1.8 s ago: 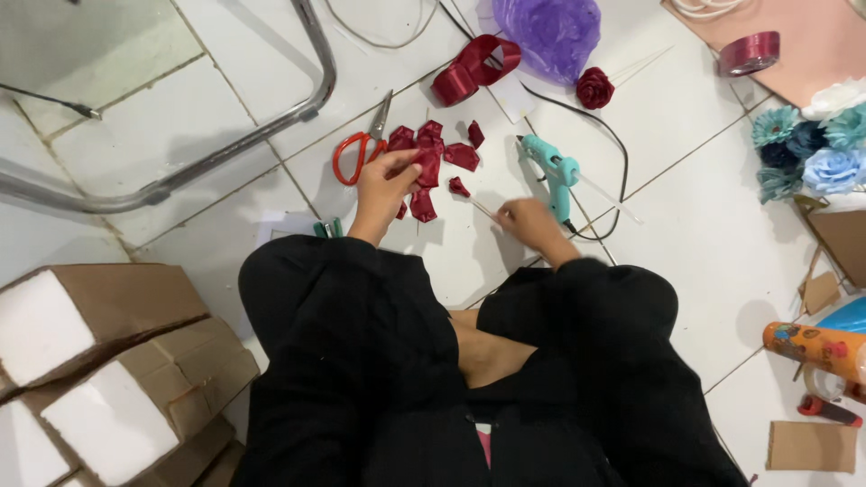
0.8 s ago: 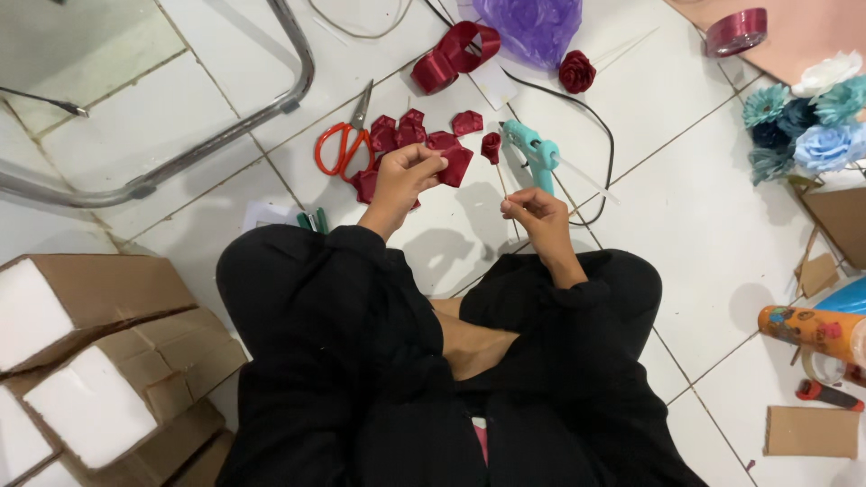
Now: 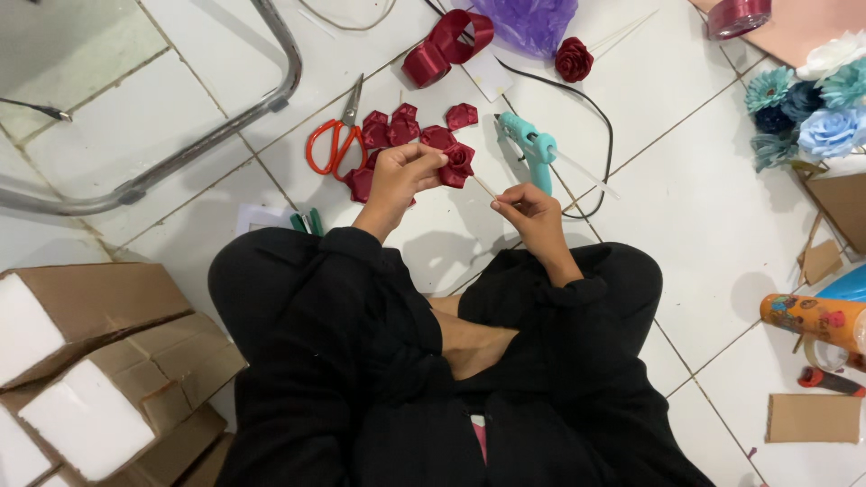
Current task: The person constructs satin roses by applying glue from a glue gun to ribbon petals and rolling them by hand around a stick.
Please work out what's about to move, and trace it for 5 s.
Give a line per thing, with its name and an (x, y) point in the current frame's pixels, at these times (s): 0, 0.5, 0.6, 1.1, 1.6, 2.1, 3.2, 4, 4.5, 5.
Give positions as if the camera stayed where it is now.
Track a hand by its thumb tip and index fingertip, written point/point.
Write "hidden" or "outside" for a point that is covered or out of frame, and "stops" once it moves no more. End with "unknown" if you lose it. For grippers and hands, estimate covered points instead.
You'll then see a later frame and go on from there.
red satin rose bud on a stick: (460, 158) (455, 165) (455, 165) (455, 164) (454, 167) (452, 167) (461, 179) (461, 179) (449, 180) (451, 185)
left hand: (447, 158)/(446, 156) (442, 157)/(444, 158) (440, 156)/(443, 157) (431, 149)/(441, 140) (435, 148)/(446, 146) (461, 164)/(451, 149) (467, 189)/(465, 160) (461, 196)/(465, 160) (470, 190)/(461, 164) (461, 188)/(467, 171)
right hand: (492, 204)/(499, 198) (492, 205)/(501, 199) (491, 205)/(500, 199) (495, 202)/(501, 196) (496, 202)/(502, 198) (496, 203)/(502, 201) (475, 200)/(474, 168) (477, 193)/(475, 173) (476, 191)/(460, 181) (475, 193)/(471, 184)

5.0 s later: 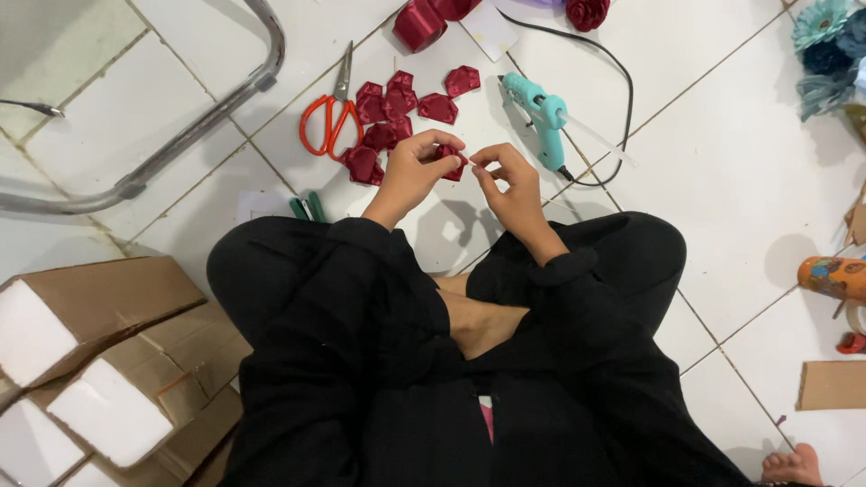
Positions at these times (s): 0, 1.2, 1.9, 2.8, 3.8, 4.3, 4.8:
red satin rose bud on a stick: (449, 161) (452, 164) (456, 163) (459, 165) (435, 131) (448, 148) (486, 139)
left hand: (461, 163)/(467, 144) (460, 155)/(466, 142) (460, 154)/(460, 140) (464, 161)/(468, 150) (455, 141)/(433, 104) (479, 146)/(492, 145) (495, 168)/(496, 147)
right hand: (476, 167)/(472, 157) (483, 173)/(464, 165) (471, 179)/(472, 179) (473, 166)/(476, 168) (469, 173)/(465, 165) (466, 178)/(462, 173) (485, 175)/(481, 165)

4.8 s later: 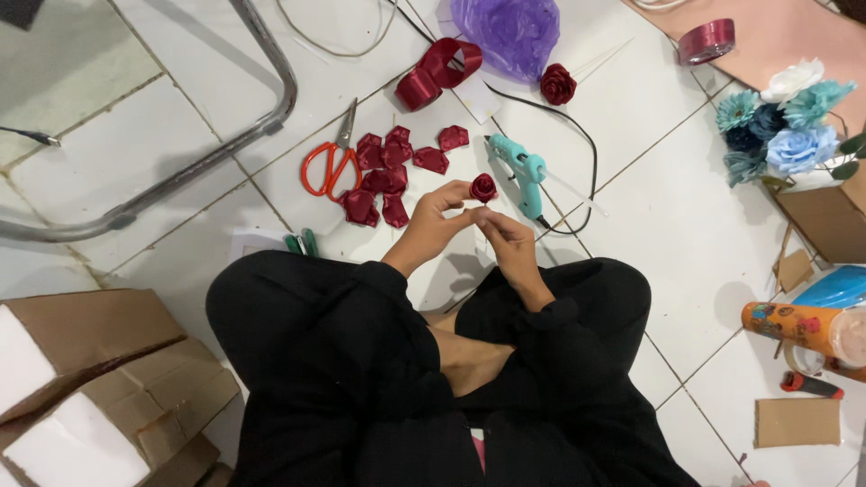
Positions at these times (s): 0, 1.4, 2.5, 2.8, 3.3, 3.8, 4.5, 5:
red satin rose bud on a stick: (483, 188) (467, 182) (470, 200) (471, 207) (469, 208) (451, 171) (432, 177) (436, 175)
red satin petal: (376, 181) (376, 181) (376, 181) (376, 181) (376, 181) (376, 180) (376, 178) (408, 188)
left hand: (493, 213)/(493, 195) (469, 203)/(473, 186) (486, 210)/(486, 214) (488, 213)/(486, 217) (485, 215)/(478, 220) (372, 194)/(361, 180) (383, 175)/(373, 175) (415, 192)/(418, 179)
right hand: (480, 220)/(476, 211) (491, 210)/(486, 199) (489, 215)/(482, 204) (485, 215)/(479, 206) (484, 221)/(477, 218) (481, 216)/(487, 213) (468, 219)/(472, 214) (484, 212)/(500, 217)

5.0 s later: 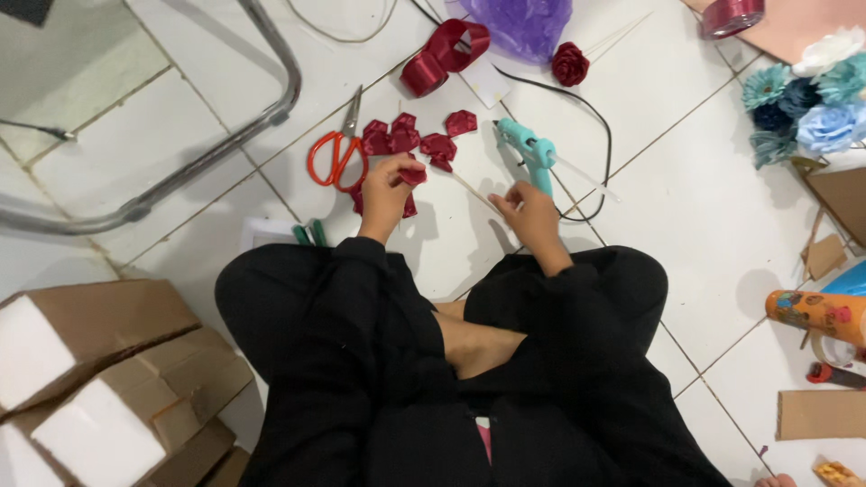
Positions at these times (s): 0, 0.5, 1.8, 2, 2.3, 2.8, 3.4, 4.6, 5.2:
red satin petal: (413, 174) (446, 175) (437, 149) (437, 150) (438, 150) (446, 157) (459, 167) (416, 149) (400, 156)
teal glue gun: (532, 150) (531, 149) (503, 192) (508, 189) (504, 189) (508, 184) (513, 180) (541, 140) (530, 141)
left hand: (420, 179)/(423, 166) (444, 189)/(450, 163) (439, 163)/(429, 157) (438, 164)/(428, 158) (439, 163)/(430, 157) (446, 168)/(438, 162) (459, 179)/(451, 172) (413, 158)/(411, 151) (400, 162)/(394, 152)
right hand: (491, 199)/(508, 203) (511, 172)/(535, 165) (492, 210)/(511, 224) (500, 211)/(515, 223) (494, 210)/(512, 223) (495, 203)/(514, 223) (502, 200)/(519, 223) (516, 167)/(556, 159) (446, 172)/(448, 154)

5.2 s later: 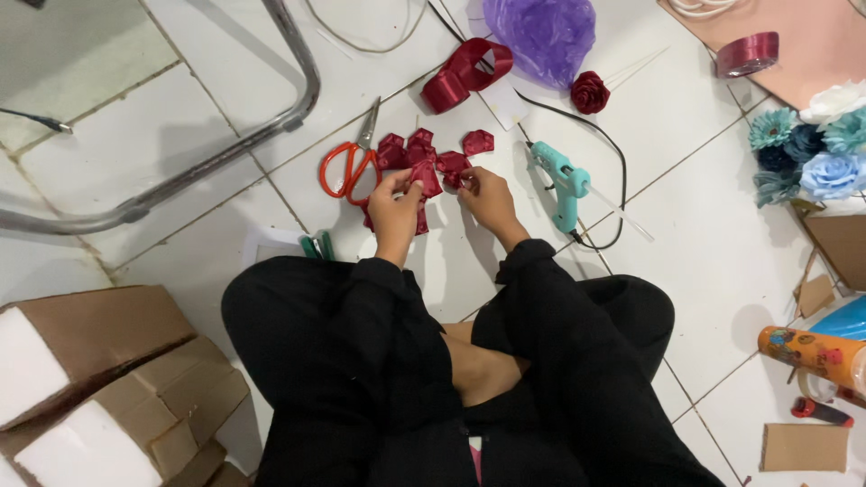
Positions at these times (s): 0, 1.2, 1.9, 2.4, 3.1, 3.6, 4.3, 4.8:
red satin rose bud on a stick: (457, 179) (503, 183) (498, 197) (491, 201) (485, 202) (480, 201) (474, 207) (471, 211)
red satin petal: (425, 180) (468, 195) (477, 202) (475, 204) (473, 206) (467, 208) (466, 213) (464, 217)
left hand: (420, 182)/(413, 171) (462, 189)/(461, 175) (474, 195)/(474, 189) (467, 191)/(472, 189) (469, 191)/(472, 190) (463, 192)/(469, 190) (464, 195)/(467, 200) (460, 188)/(460, 199)
right hand: (461, 192)/(464, 174) (505, 195)/(508, 176) (498, 205)/(502, 194) (496, 209)/(500, 198) (490, 212)/(494, 201) (488, 214)/(493, 202) (478, 218)/(483, 205) (478, 217)/(483, 206)

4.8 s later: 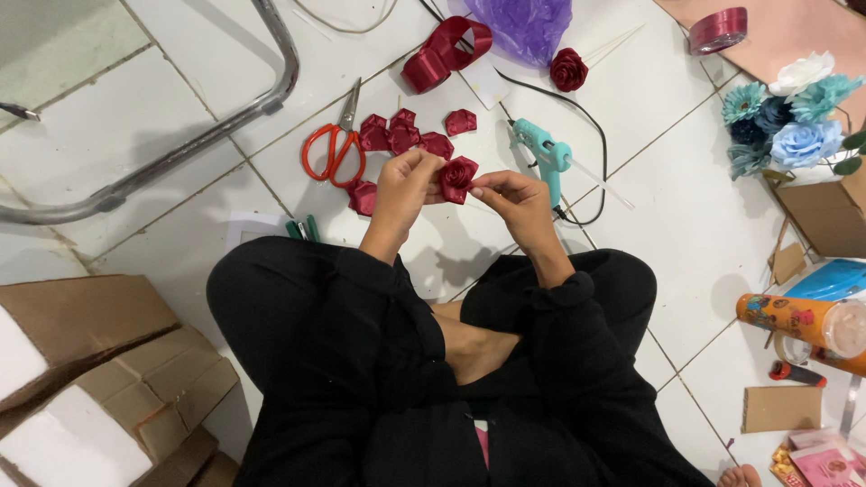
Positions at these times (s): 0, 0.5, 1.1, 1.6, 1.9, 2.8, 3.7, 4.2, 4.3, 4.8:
red satin rose bud on a stick: (459, 176) (456, 178) (463, 178) (457, 178) (453, 182) (451, 178) (468, 164) (474, 162) (483, 163) (494, 183)
left hand: (447, 157)/(447, 169) (449, 150)/(458, 161) (479, 199)/(468, 167) (481, 184)/(471, 161) (472, 184)/(469, 160) (466, 182)/(468, 161) (477, 185)/(460, 139) (485, 176)/(473, 134) (494, 183)/(475, 129) (507, 195)/(509, 183)
right hand: (465, 189)/(470, 177) (467, 189)/(472, 178) (473, 193)/(476, 169) (477, 188)/(473, 175) (475, 187)/(468, 182) (469, 192)/(470, 192) (478, 179)/(486, 175) (486, 193)/(485, 188) (492, 190)/(491, 186) (503, 184)/(499, 180)

